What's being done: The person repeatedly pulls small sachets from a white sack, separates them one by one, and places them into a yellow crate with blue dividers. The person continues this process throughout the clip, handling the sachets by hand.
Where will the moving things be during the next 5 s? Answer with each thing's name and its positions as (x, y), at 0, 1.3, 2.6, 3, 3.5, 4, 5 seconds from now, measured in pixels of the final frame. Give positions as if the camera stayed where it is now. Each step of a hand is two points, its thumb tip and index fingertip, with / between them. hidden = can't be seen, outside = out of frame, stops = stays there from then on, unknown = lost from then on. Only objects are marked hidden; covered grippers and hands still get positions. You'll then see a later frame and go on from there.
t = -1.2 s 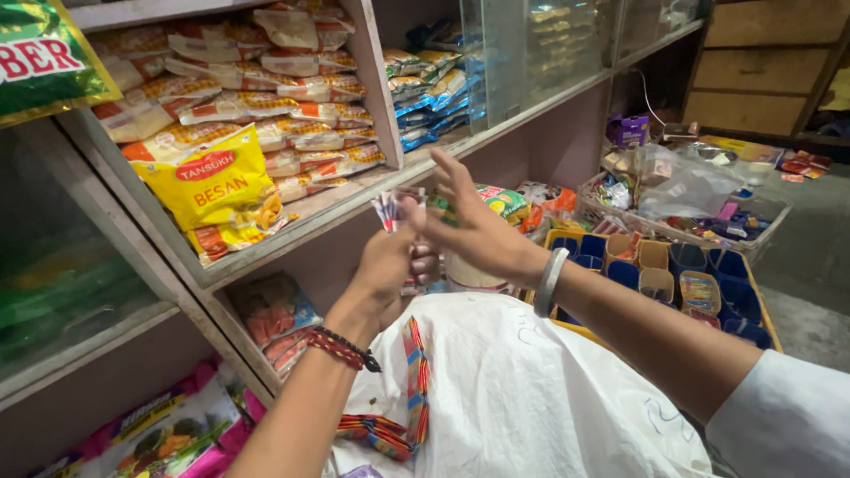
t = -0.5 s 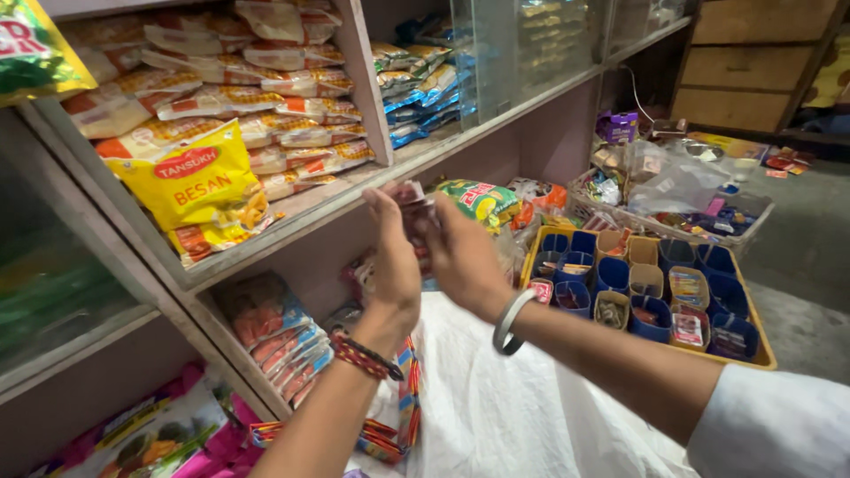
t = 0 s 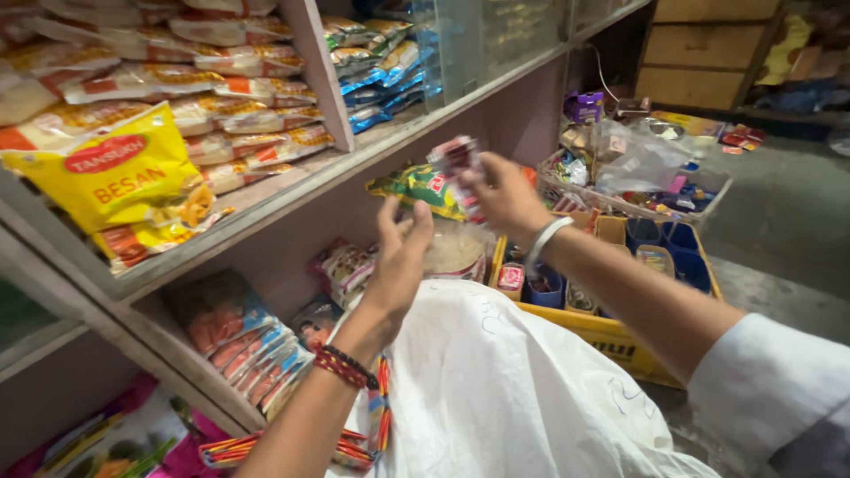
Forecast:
folded bundle of maroon and white sachets: (460, 177) (672, 255) hidden hidden hidden hidden hidden
left hand: (422, 207)/(395, 198) (666, 332)/(650, 286) (713, 340)/(696, 307) (705, 330)/(697, 306) (704, 334)/(696, 310) (694, 349)/(689, 313) (686, 340)/(693, 304)
right hand: (462, 173)/(459, 174) (673, 269)/(669, 262) (678, 282)/(681, 283) (675, 284)/(668, 281) (671, 287)/(673, 291) (686, 294)/(668, 289) (675, 293)/(676, 295)

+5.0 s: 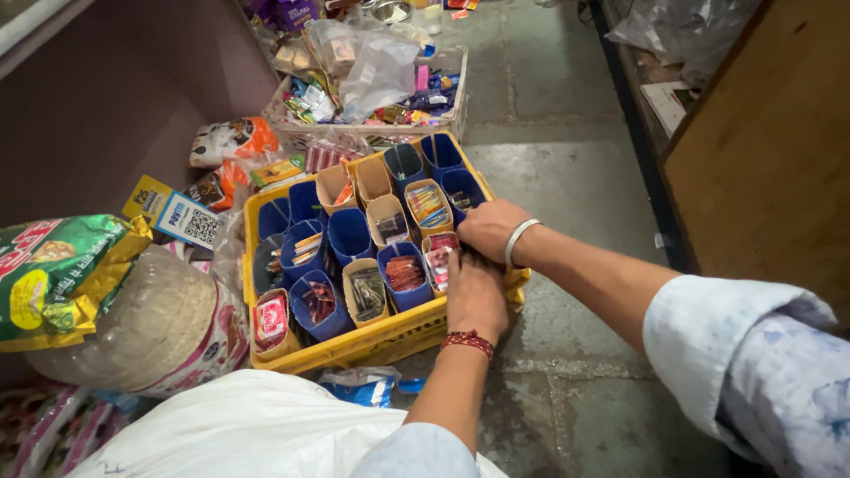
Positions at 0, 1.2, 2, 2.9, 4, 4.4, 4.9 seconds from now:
strip of red, yellow and blue sachets: hidden hidden outside outside outside outside (124, 474)
left hand: (500, 290)/(494, 247) (487, 298)/(490, 259) (452, 387)/(435, 356) outside outside unknown
right hand: (474, 240)/(476, 239) (476, 240)/(475, 237) (367, 265)/(385, 259) outside outside outside unknown

